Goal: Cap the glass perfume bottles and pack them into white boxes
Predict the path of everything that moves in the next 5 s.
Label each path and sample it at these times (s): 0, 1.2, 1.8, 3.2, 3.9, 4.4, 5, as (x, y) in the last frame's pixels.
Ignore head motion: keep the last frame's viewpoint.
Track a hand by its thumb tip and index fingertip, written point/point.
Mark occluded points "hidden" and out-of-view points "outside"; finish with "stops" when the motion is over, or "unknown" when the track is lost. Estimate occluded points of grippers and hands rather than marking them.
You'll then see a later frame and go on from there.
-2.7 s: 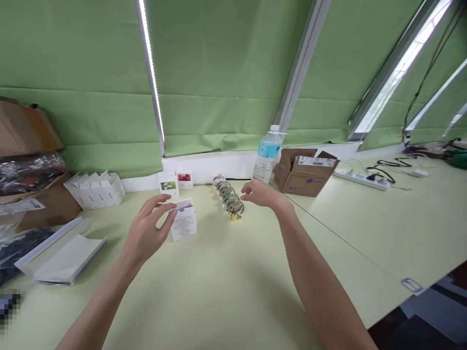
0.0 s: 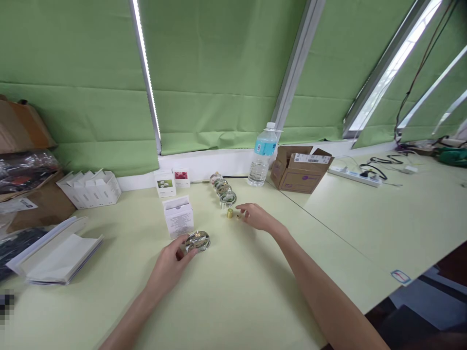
gold spray pump: (238, 214) (197, 231) (195, 232) hidden (195, 235) stops
right hand: (244, 217)/(237, 213) (201, 232)/(194, 233) (200, 235)/(196, 235) (194, 245)/(193, 230) (198, 243)/(193, 229) (204, 237)/(195, 230) (198, 236)/(191, 233)

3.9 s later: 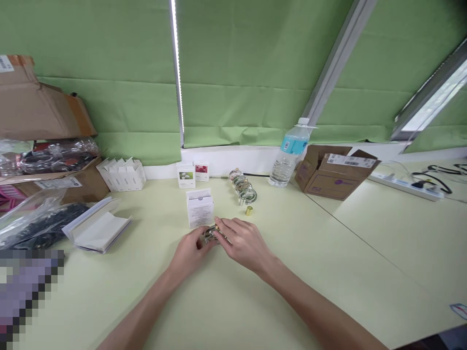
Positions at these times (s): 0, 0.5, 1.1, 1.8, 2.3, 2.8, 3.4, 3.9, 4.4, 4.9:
gold bottle cap: (249, 210) (249, 210) (249, 210) (249, 210) (249, 210) (249, 210) (240, 210) (222, 224) stops
right hand: (219, 235)/(215, 221) (225, 230)/(216, 223) (219, 229)/(213, 225) (220, 228)/(215, 231) (219, 223)/(215, 226) (250, 200)/(244, 199) (241, 208)/(240, 203) (219, 227)/(214, 218) (220, 230)/(213, 220) (221, 238)/(221, 236)

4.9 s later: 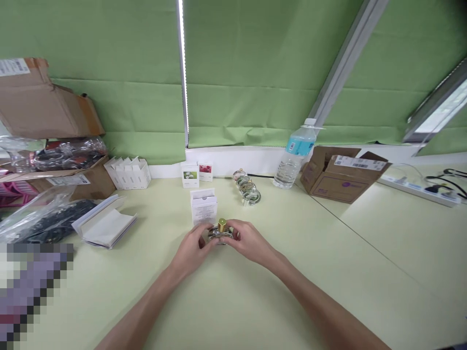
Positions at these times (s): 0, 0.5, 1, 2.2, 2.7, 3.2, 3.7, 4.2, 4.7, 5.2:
round glass perfume bottle: (220, 234) (219, 236) (217, 197) (206, 200) (206, 202) (204, 203) hidden hidden hidden hidden
gold bottle cap: (222, 225) (222, 225) (235, 187) (208, 191) (211, 193) (211, 195) (207, 199) hidden hidden hidden
left hand: (216, 239)/(215, 230) (202, 207)/(201, 198) (196, 197)/(202, 200) (196, 202)/(200, 196) (204, 203)/(205, 199) (205, 206)/(205, 199) (206, 212)/(205, 200) (204, 212)/(204, 200) (203, 211)/(203, 198) (201, 207)/(199, 203)
right hand: (224, 238)/(224, 236) (224, 238)/(226, 236) (226, 201)/(226, 197) (209, 204)/(211, 202) (208, 202)/(209, 200) (207, 200)/(208, 203) (206, 203)/(207, 208) (204, 204)/(206, 213) (201, 204)/(205, 214) (219, 193)/(227, 206)

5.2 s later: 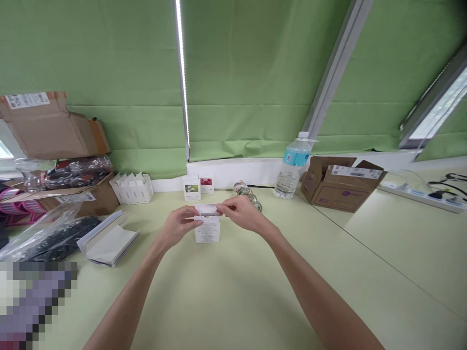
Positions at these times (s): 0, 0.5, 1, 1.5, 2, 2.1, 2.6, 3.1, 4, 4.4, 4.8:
white printed perfume box: (208, 227) (207, 226) (207, 228) (207, 229) (207, 228) (207, 228) (207, 228) (211, 223) (211, 200) (209, 187) (208, 186)
left hand: (202, 221)/(200, 217) (200, 215)/(199, 210) (201, 220)/(204, 213) (202, 222)/(205, 215) (201, 220)/(205, 216) (201, 222)/(206, 217) (202, 230)/(198, 212) (204, 232)/(210, 240) (203, 230)/(205, 236) (201, 227)/(203, 235) (200, 225)/(202, 233)
right hand: (219, 207)/(228, 220) (220, 212)/(217, 203) (216, 219)/(212, 218) (217, 223)/(210, 218) unknown

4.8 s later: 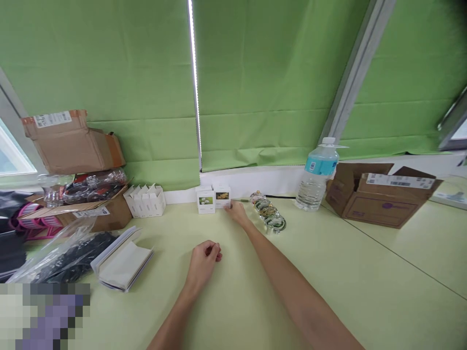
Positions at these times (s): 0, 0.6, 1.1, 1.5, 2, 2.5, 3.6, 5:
white printed perfume box: hidden hidden hidden hidden hidden (149, 199) (178, 218) (210, 267)
left hand: (219, 245)/(221, 254) (219, 245)/(221, 254) (217, 245)/(221, 254) (217, 244)/(220, 252) (208, 239)/(210, 240) (160, 205)/(157, 196) (171, 212)/(175, 212) (117, 258)/(122, 247)
right hand: (225, 207)/(227, 206) (219, 214)/(219, 213) (205, 217)/(205, 209) (210, 215)/(210, 213) (230, 256)/(226, 259) (227, 257)/(226, 260) (229, 251)/(226, 244) (242, 242)/(232, 241)

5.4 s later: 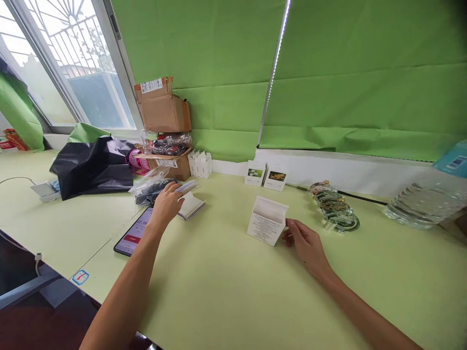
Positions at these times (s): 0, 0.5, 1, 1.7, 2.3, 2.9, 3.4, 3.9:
white printed perfume box: (266, 221) (281, 210) (281, 210) (281, 210) (281, 210) (281, 210) hidden hidden
white cardboard liner: (188, 201) (200, 189) (262, 249) (279, 235) (275, 235) (267, 224) (280, 219) (290, 214)
left hand: (184, 198)/(187, 198) (187, 183)/(186, 181) (235, 222)/(242, 215) (268, 252)/(267, 225) (272, 254)/(265, 222) (258, 234)/(254, 222) (256, 228)/(253, 221) unknown
right hand: (290, 222)/(280, 221) (302, 223)/(288, 220) (261, 285)/(262, 234) (288, 249)/(275, 227) (284, 245)/(268, 226) (290, 232)/(275, 239) (299, 228)/(286, 229) (308, 218)/(294, 220)

